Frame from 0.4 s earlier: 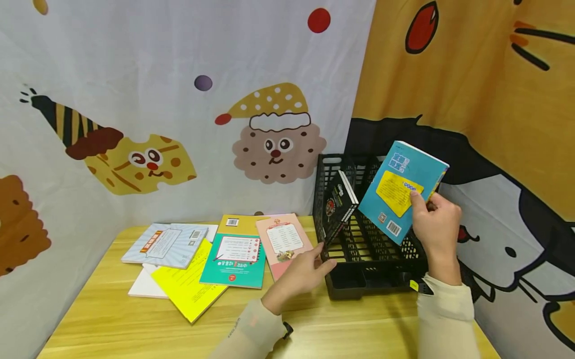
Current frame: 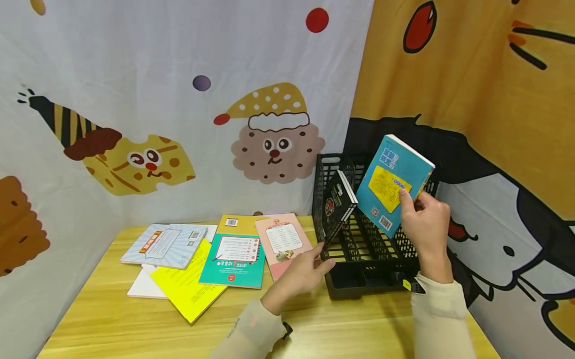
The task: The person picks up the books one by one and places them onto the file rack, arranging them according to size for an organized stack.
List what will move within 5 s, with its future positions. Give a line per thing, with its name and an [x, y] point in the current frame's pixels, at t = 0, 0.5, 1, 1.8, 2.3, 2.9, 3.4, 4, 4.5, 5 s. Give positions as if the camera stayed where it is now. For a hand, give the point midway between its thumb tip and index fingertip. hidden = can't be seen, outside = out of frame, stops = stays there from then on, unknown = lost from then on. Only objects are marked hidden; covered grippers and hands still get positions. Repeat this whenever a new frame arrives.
blue book with yellow panel: [394, 185] [369, 190] [367, 191] [359, 206] [357, 207] [357, 200] stops
left hand: [331, 251] [330, 251] [331, 251] [331, 251] [331, 252] [328, 253] [312, 244] [273, 230] [264, 245] [266, 252]
right hand: [405, 191] [378, 196] [375, 198] [359, 218] [354, 218] [371, 215] [347, 219] [298, 230] [293, 241] [295, 249]

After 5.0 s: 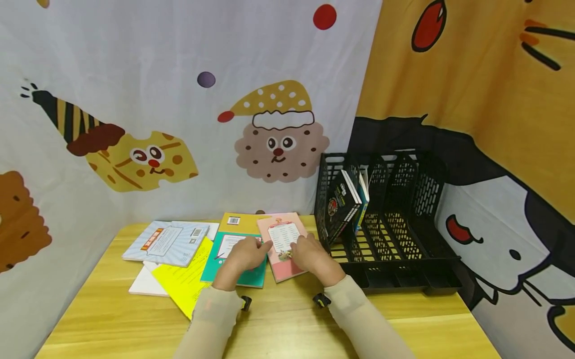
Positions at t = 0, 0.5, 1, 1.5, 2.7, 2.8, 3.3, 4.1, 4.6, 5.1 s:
salmon-pink book with white panel: [287, 245] [287, 246] [281, 242] [280, 240] [284, 220] [284, 221] [277, 236] [285, 220] [309, 217] [352, 215]
left hand: [268, 252] [269, 252] [262, 252] [262, 252] [264, 224] [260, 227] [263, 220] [259, 222] [273, 227] [296, 237]
right hand: [297, 248] [300, 242] [300, 225] [294, 225] [299, 214] [298, 217] [298, 215] [305, 210] [327, 205] [370, 200]

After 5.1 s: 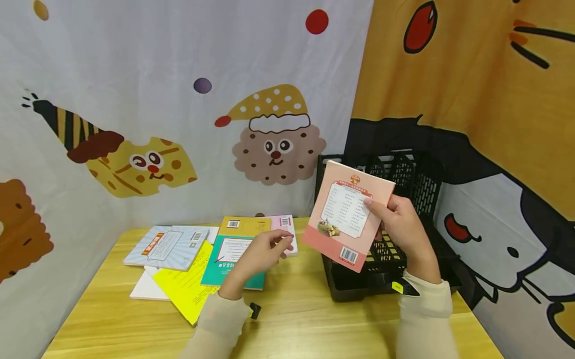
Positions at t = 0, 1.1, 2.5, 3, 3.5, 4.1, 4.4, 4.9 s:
salmon-pink book with white panel: [349, 215] [407, 217] [368, 198] [365, 201] [363, 203] [377, 195] stops
left hand: [294, 239] [322, 253] [331, 257] [331, 257] [331, 258] [322, 255] [303, 246] [238, 227]
right hand: [366, 201] [429, 201] [375, 202] [366, 213] [358, 219] [359, 237] [338, 228] [291, 243]

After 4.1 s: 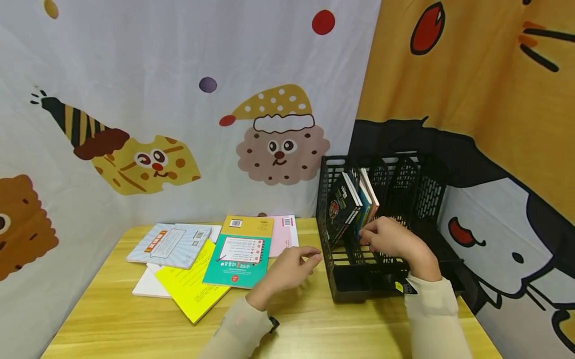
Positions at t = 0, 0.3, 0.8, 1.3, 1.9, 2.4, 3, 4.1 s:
teal and mustard-yellow book: [240, 251] [240, 251] [240, 251] [240, 251] [243, 251] [245, 252] [258, 229] [266, 234]
left hand: [324, 256] [305, 247] [241, 227] [214, 244] [219, 257] [222, 258] [239, 233] [233, 236]
right hand: [362, 239] [341, 229] [293, 243] [269, 259] [269, 266] [260, 253] [278, 231] [300, 219]

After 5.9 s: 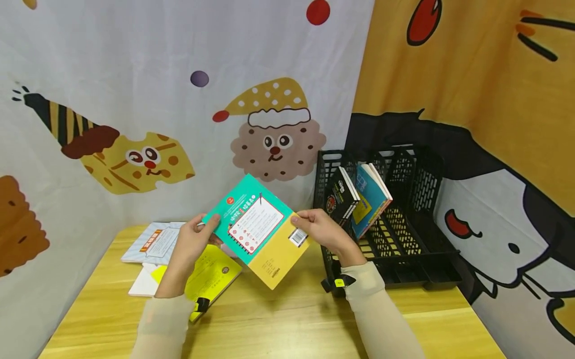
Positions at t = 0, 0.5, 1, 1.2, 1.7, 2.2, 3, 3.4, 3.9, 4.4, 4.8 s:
teal and mustard-yellow book: [259, 229] [262, 251] [261, 226] [265, 241] [276, 232] [270, 217] [295, 215] [321, 214] [370, 211] [406, 207] [426, 202]
left hand: [220, 219] [224, 220] [237, 233] [238, 236] [240, 245] [241, 234] [263, 234] [289, 237] [315, 239] [333, 242] [334, 245]
right hand: [290, 223] [276, 233] [282, 217] [288, 213] [301, 202] [283, 215] [309, 213] [336, 216] [389, 211] [426, 209] [448, 202]

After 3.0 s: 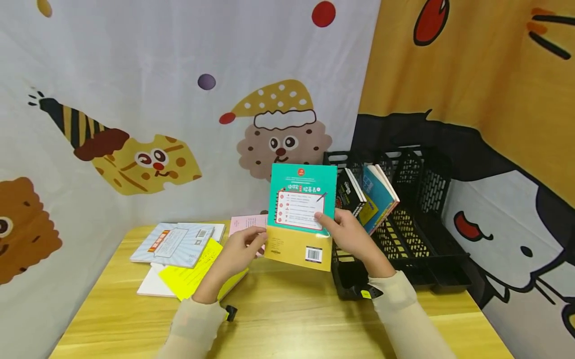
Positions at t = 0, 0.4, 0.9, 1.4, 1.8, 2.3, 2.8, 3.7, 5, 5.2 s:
teal and mustard-yellow book: [301, 216] [327, 216] [376, 212] [413, 209] [434, 204] [458, 205] [441, 194] [408, 189] [402, 200] [403, 201]
left hand: [269, 235] [295, 238] [321, 241] [339, 244] [340, 247] stops
right hand: [315, 214] [342, 218] [396, 213] [434, 211] [457, 204] [478, 206] [461, 200] [417, 213] [402, 224] [404, 229]

